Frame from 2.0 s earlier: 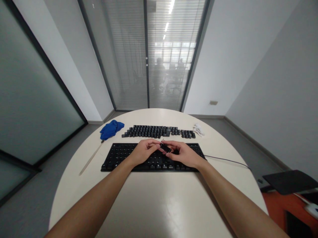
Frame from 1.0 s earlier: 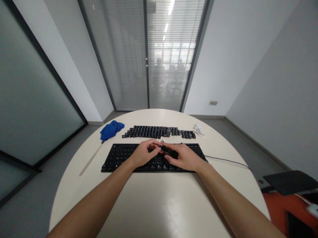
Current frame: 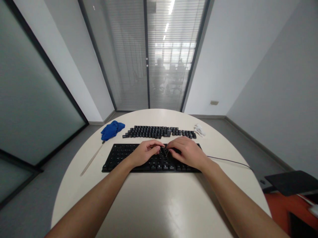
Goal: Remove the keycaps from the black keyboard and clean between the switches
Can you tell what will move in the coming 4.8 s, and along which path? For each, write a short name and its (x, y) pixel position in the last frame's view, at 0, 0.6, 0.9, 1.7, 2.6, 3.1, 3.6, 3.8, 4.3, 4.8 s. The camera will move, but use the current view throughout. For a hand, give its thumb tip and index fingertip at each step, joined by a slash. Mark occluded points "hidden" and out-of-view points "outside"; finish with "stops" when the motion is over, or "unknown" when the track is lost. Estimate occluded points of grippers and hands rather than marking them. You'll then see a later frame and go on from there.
wire keycap puller: (165, 151) (166, 147) (167, 147) (167, 147) (168, 146) (166, 146) (167, 146) (169, 144) (171, 146) (173, 146)
long black keycap: (163, 148) (163, 145) (165, 145) (165, 146) (164, 143) (158, 140) (152, 138) (154, 140) (161, 144) (164, 143)
left hand: (162, 148)/(165, 148) (166, 152)/(163, 147) (166, 152)/(165, 148) (167, 152)/(166, 148) (168, 147)/(164, 144) (161, 140)/(157, 136) (155, 135)/(149, 138) (156, 135)/(150, 140) (165, 142)/(157, 145) (164, 147)/(163, 142)
right hand: (170, 150)/(167, 149) (168, 151)/(163, 142) (167, 149)/(163, 144) (166, 147)/(164, 146) (167, 144)/(166, 146) (165, 149)/(166, 148) (166, 148)/(166, 148) (168, 144)/(167, 142) (165, 149)/(166, 149) (168, 146)/(170, 149)

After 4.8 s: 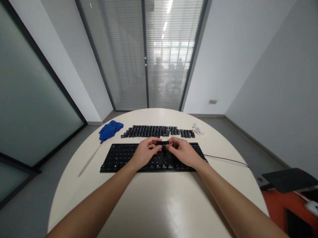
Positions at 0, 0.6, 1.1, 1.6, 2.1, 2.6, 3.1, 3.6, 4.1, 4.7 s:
wire keycap puller: (171, 145) (172, 146) (172, 147) (174, 141) (171, 137) (170, 138) (169, 137) (176, 137) (169, 152) (186, 141)
left hand: (163, 146)/(162, 141) (163, 149)/(164, 144) (162, 151)/(163, 147) (158, 151)/(159, 147) (158, 151)/(159, 147) (158, 151)/(159, 147) (158, 151)/(159, 147) (158, 151)/(160, 146) (165, 151)/(164, 152) (170, 160)/(171, 148)
right hand: (166, 146)/(168, 148) (167, 148)/(164, 145) (167, 148)/(164, 146) (170, 141)/(169, 139) (168, 138)/(168, 136) (166, 138)/(166, 136) (167, 138)/(166, 136) (173, 138)/(173, 136) (170, 153)/(168, 152) (181, 143)/(183, 151)

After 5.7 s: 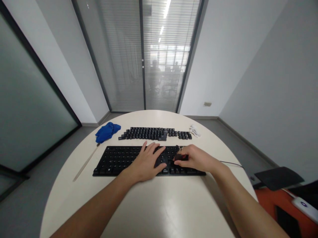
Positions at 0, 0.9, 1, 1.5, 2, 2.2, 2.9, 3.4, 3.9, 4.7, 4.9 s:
wire keycap puller: (178, 157) (178, 147) (177, 147) (175, 149) (177, 149) (177, 149) (178, 149) (177, 151) (180, 152) (174, 152) (174, 154)
small black keycap: hidden (169, 157) (167, 153) (164, 154) (163, 151) (162, 151) (164, 152) (164, 152) (158, 148) (161, 152) (164, 152)
left hand: (164, 164)/(165, 149) (166, 165)/(166, 151) (167, 161)/(167, 152) (166, 158)/(168, 150) (162, 152)/(164, 149) (162, 153)/(165, 151) (164, 155)/(167, 152) (164, 154)/(166, 152) (161, 150)/(162, 146) (162, 155)/(164, 146) (163, 155)/(163, 143)
right hand: (175, 163)/(179, 164) (172, 152)/(172, 155) (171, 152)/(171, 155) (168, 154)/(167, 155) (173, 151)/(171, 150) (172, 151)/(170, 149) (174, 151)/(171, 150) (172, 153)/(170, 151) (176, 154)/(174, 152) (171, 149)/(166, 150) (169, 155)/(162, 151)

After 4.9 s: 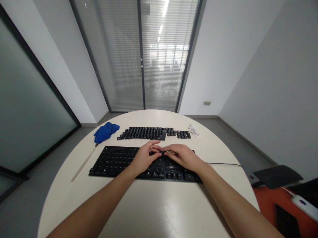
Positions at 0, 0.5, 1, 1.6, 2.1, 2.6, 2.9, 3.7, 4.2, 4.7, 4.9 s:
black keyboard: (147, 163) (147, 163) (147, 163) (147, 163) (143, 163) (133, 162) stops
wire keycap puller: (172, 153) (177, 147) (177, 141) (176, 136) (181, 134) (180, 157) (173, 158) (175, 156) (175, 149) stops
small black keycap: (162, 152) (168, 146) (172, 141) (172, 137) stops
small black keycap: hidden hidden hidden hidden hidden hidden hidden (170, 167) (166, 157) (164, 154) (165, 154)
left hand: (161, 154)/(161, 143) (164, 160)/(164, 146) (164, 164)/(167, 151) (165, 164)/(168, 152) (160, 165)/(163, 156) (156, 160)/(158, 154) (161, 165)/(165, 155) (161, 166)/(168, 158) (164, 162)/(166, 156) (162, 158)/(164, 151) (162, 158)/(165, 151)
right hand: (167, 154)/(161, 151) (171, 148)/(169, 145) (175, 143)/(175, 141) (175, 138)/(174, 135) (181, 129)/(177, 137) (173, 151)/(177, 158) (166, 159)/(173, 164) (172, 161)/(173, 165) (169, 152)/(168, 154) (168, 152)/(167, 156) (169, 150)/(167, 152)

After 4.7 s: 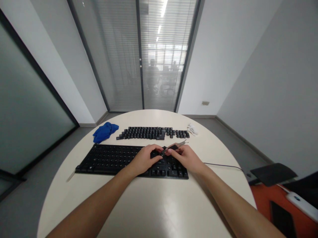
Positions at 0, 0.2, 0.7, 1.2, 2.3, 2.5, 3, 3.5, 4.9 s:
wire keycap puller: (174, 147) (174, 147) (173, 147) (173, 146) (173, 152) (172, 153) (185, 140) (185, 139) (178, 153)
small black keycap: (163, 153) (164, 153) (165, 156) (165, 156) (162, 153) (163, 153) (177, 140) stops
left hand: (161, 157)/(164, 150) (162, 157)/(165, 150) (165, 159)/(166, 157) (165, 159)/(166, 157) (162, 156)/(162, 150) (162, 157)/(161, 149) (162, 160)/(163, 147) (162, 161)/(164, 149) (165, 172)/(170, 155)
right hand: (168, 151)/(166, 155) (168, 149)/(166, 151) (168, 150)/(166, 148) (168, 148)/(166, 148) (169, 152)/(163, 151) (167, 155)/(160, 151) (179, 142)/(176, 138) (182, 141)/(180, 139) (173, 155)/(171, 154)

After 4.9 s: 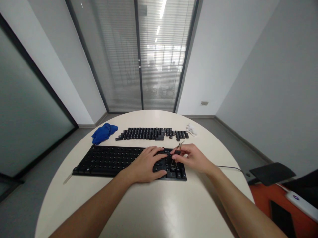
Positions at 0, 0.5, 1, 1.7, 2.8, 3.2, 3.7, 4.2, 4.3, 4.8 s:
wire keycap puller: (177, 153) (177, 159) (177, 156) (175, 149) (174, 147) (174, 147) (172, 154) (171, 154) (175, 150) (190, 141)
small black keycap: (173, 167) (173, 167) (173, 167) (164, 157) (164, 156) (164, 156) (162, 155) (162, 153) (165, 150) (183, 141)
left hand: (164, 173)/(169, 156) (164, 173)/(168, 157) (164, 173)/(169, 156) (162, 161)/(163, 155) (163, 159)/(166, 155) (164, 159)/(164, 155) (162, 158)/(161, 155) (160, 156)/(162, 151) (160, 157)/(162, 149) (161, 159)/(164, 150)
right hand: (172, 156)/(170, 155) (170, 165)/(170, 164) (172, 159)/(174, 165) (167, 151)/(165, 154) (167, 148)/(163, 149) (168, 148)/(165, 147) (167, 157)/(161, 152) (168, 156)/(162, 151) (173, 151)/(168, 146) (186, 141)/(185, 139)

